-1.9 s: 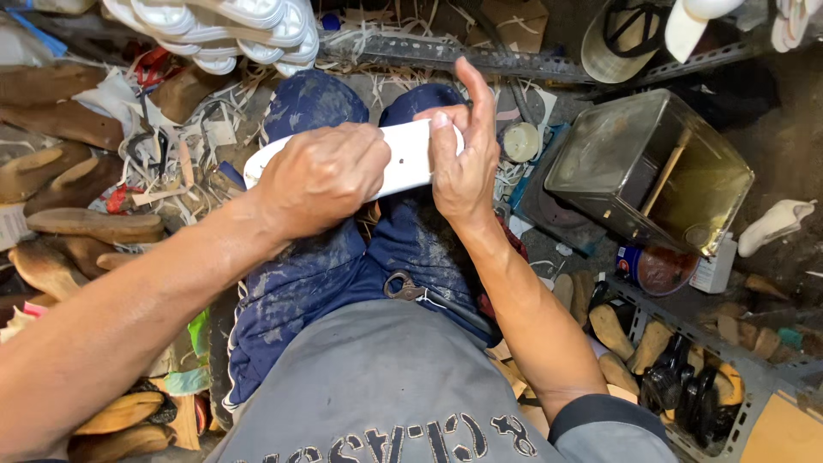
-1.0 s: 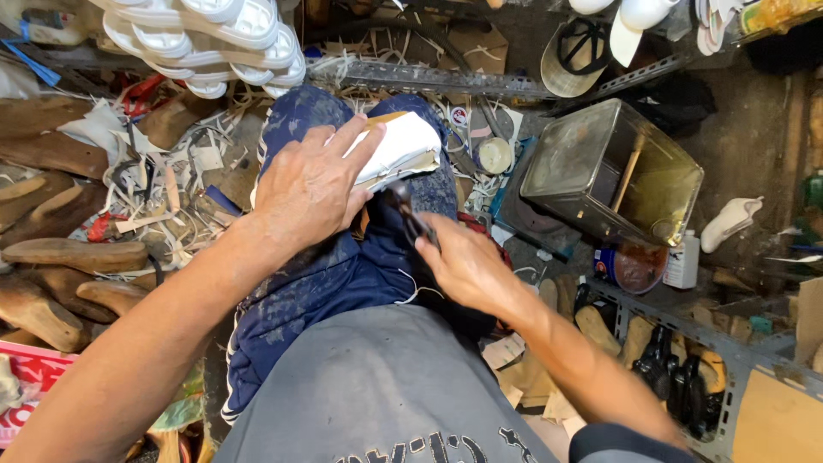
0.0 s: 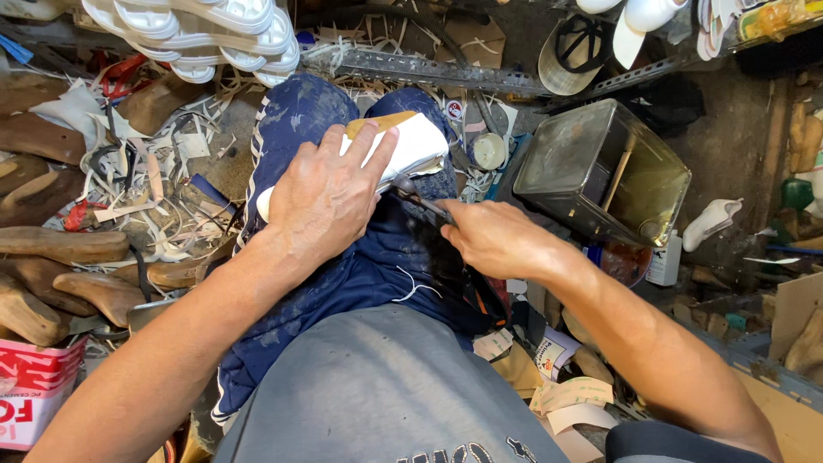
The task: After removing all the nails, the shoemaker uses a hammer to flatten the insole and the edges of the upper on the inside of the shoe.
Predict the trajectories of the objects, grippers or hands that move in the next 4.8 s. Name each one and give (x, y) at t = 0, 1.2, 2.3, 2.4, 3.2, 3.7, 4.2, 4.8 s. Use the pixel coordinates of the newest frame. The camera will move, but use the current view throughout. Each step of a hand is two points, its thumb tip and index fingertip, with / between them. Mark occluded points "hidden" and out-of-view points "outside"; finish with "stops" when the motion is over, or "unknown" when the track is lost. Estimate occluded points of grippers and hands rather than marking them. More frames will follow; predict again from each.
white shoe on wooden last: (375, 157) (381, 157) (379, 149) (385, 148) (392, 149) (381, 149) (378, 185) (369, 195)
metal pincers: (431, 208) (432, 213) (431, 292) stops
left hand: (372, 203)/(392, 140) (384, 179)/(392, 137) (411, 160)/(401, 152) (411, 154)/(398, 152) (407, 147)/(402, 150) (430, 150)/(420, 151) (386, 219)/(363, 154) (398, 221)/(366, 170)
right hand: (445, 234)/(440, 210) (444, 235)/(437, 215) (472, 144)/(465, 107) (463, 135)/(441, 109) (464, 149)/(441, 118) (458, 155)/(438, 122) (474, 189)/(473, 159) (412, 202)/(428, 155)

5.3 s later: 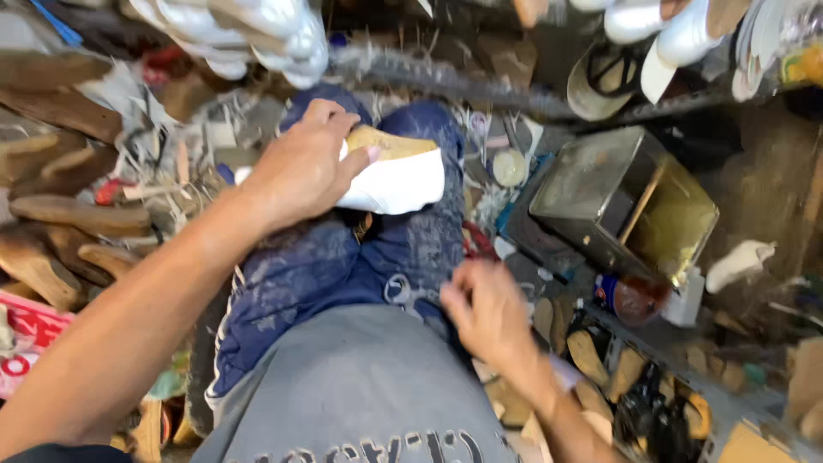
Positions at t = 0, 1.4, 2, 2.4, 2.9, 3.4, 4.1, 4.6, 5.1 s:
white shoe on wooden last: (364, 176) (369, 145) (373, 130) (389, 137) (387, 130) (397, 134) (393, 125) (396, 136) (394, 128)
metal pincers: (422, 297) (417, 193) (423, 180) (431, 205) (452, 195) (453, 179) (440, 172) (436, 192) (450, 188)
left hand: (367, 160)/(356, 132) (354, 171)/(357, 127) (358, 156)/(367, 110) (388, 167)/(384, 116) (391, 160)/(382, 104) (395, 170)/(401, 118) (387, 153)/(391, 102) (406, 158)/(399, 102) (409, 138)/(401, 81)
right hand: (444, 294)/(456, 290) (426, 223)/(438, 211) (439, 204)/(434, 182) (448, 238)/(451, 220) (464, 219)/(466, 213) (488, 207)/(475, 193) (444, 201)/(443, 185) (441, 219)/(448, 211) (449, 216)/(463, 162)

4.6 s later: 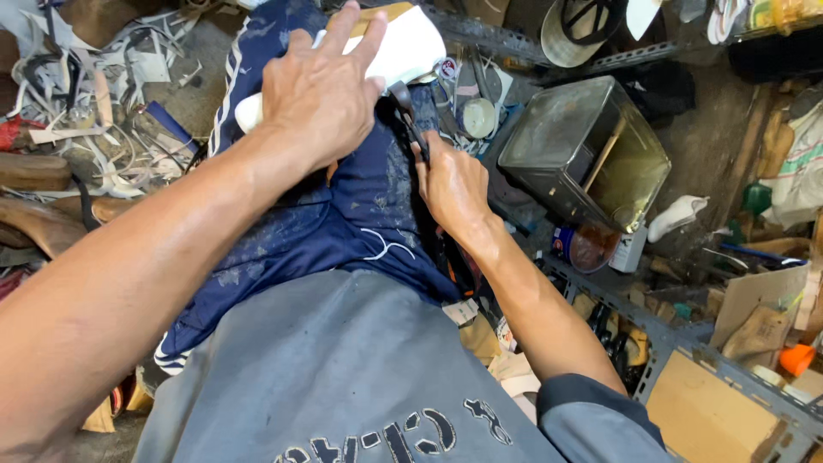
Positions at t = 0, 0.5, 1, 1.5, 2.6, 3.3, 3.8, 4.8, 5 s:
white shoe on wooden last: (373, 58) (370, 50) (368, 56) (359, 66) (384, 58) (383, 59) (376, 70) (351, 88) (350, 99)
metal pincers: (414, 131) (437, 118) (424, 84) (402, 91) (455, 106) (448, 115) (412, 208) (395, 216) (395, 216)
hammer with wooden handle: hidden hidden outside outside hidden hidden hidden (566, 94) (516, 87)
left hand: (385, 85)/(376, 15) (388, 62)/outside (380, 75)/outside (353, 99)/(381, 12) (388, 91)/(416, 10) (409, 83)/(413, 15) (430, 87)/(419, 18) (384, 124)/(402, 64) (385, 122)/(404, 70)
right hand: (420, 161)/(428, 152) (438, 150)/(454, 88) (438, 129)/(451, 74) (419, 143)/(408, 87) (471, 134)/(482, 123) (457, 143)/(461, 150) (423, 231)/(420, 212) (500, 112)/(485, 126) (428, 91)/(415, 56)

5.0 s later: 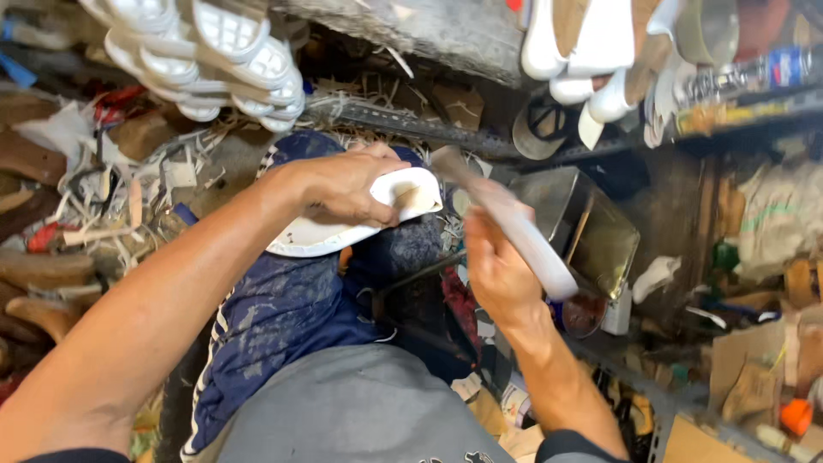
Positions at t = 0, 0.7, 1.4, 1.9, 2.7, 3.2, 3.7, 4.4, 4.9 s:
white shoe on wooden last: (366, 210) (356, 205) (350, 207) (353, 202) (359, 226) (368, 227) (339, 208) (391, 268) (391, 282)
hammer with wooden handle: (504, 221) (407, 237) (370, 261) (327, 267) (461, 236) (499, 213) (514, 158) (549, 29) (549, 29)
left hand: (396, 229)/(409, 185) (352, 234)/(346, 185) (346, 238)/(347, 185) (337, 242)/(340, 189) (335, 268)/(340, 221) (337, 271)/(351, 234) (426, 227)/(425, 177) (389, 319)/(331, 276) (390, 326)/(309, 317)
right hand: (436, 214)/(424, 188) (409, 236)/(396, 211) (389, 253)/(389, 235) (366, 248)/(346, 226) (449, 243)/(454, 235) (478, 241)/(489, 256) unknown

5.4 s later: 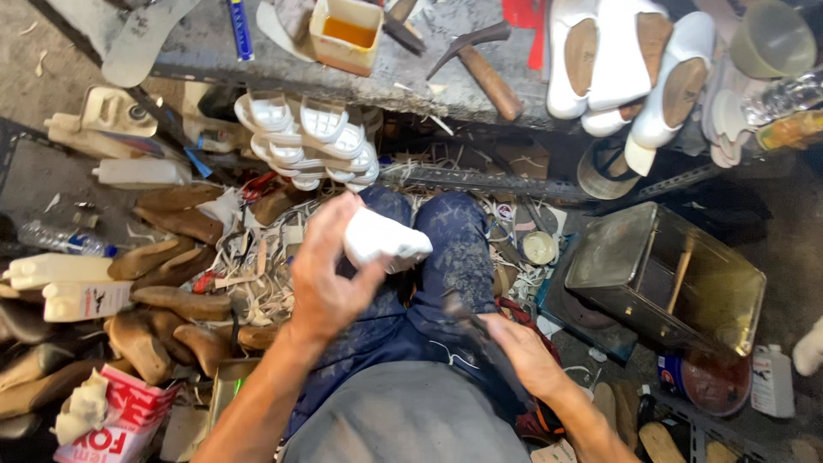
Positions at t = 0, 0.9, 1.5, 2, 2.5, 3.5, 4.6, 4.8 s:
white shoe on wooden last: (383, 240) (386, 238) (382, 242) (380, 248) (374, 244) (380, 245) (365, 258) (387, 242)
metal pincers: (473, 319) (435, 284) (415, 304) (408, 321) (402, 310) (397, 316) (394, 337) (456, 352)
left hand: (383, 265)/(362, 217) (374, 257)/(387, 226) (374, 273)/(376, 231) (360, 287)/(371, 235) (358, 264)/(361, 237) (357, 264)/(365, 239) (336, 276)/(334, 249) (340, 253)/(339, 232)
right hand: (491, 335)/(467, 331) (471, 312)/(451, 273) (417, 320)/(397, 325) (418, 328)/(411, 305) (415, 325)/(399, 293) (415, 328)/(408, 305) (408, 342)/(413, 339) (479, 279)/(478, 260)

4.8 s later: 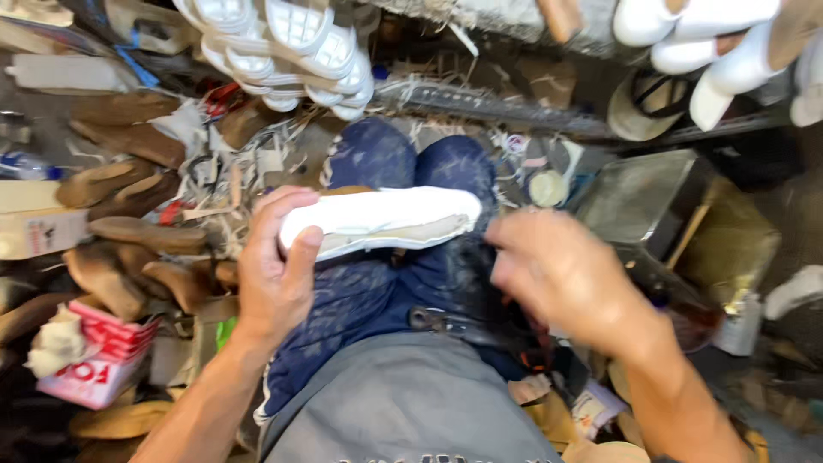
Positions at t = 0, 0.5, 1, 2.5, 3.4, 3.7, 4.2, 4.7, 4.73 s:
white shoe on wooden last: (379, 220) (424, 201) (422, 203) (386, 235) (383, 222) (396, 235) (387, 231) (386, 238) (386, 240)
metal pincers: (457, 325) (457, 325) (457, 325) (441, 323) (434, 259) (460, 270) (446, 263) (435, 286) (432, 285)
hammer with wooden handle: (561, 18) outside (422, 244) (539, 34) stops
left hand: (319, 236)/(318, 204) (365, 201)/(372, 181) (339, 198)/(384, 180) (394, 269)/(378, 199) (365, 252)/(380, 195) (385, 262)/(406, 211) (381, 258)/(398, 217) (384, 257)/(399, 224) (381, 257)/(395, 224)
right hand: (489, 268)/(489, 241) outside (436, 236)/(432, 242) (455, 332)/(470, 323) (440, 283)/(422, 277) (492, 294)/(483, 291) (497, 289)/(471, 253) (462, 312)/(462, 287) (460, 307)/(454, 277)

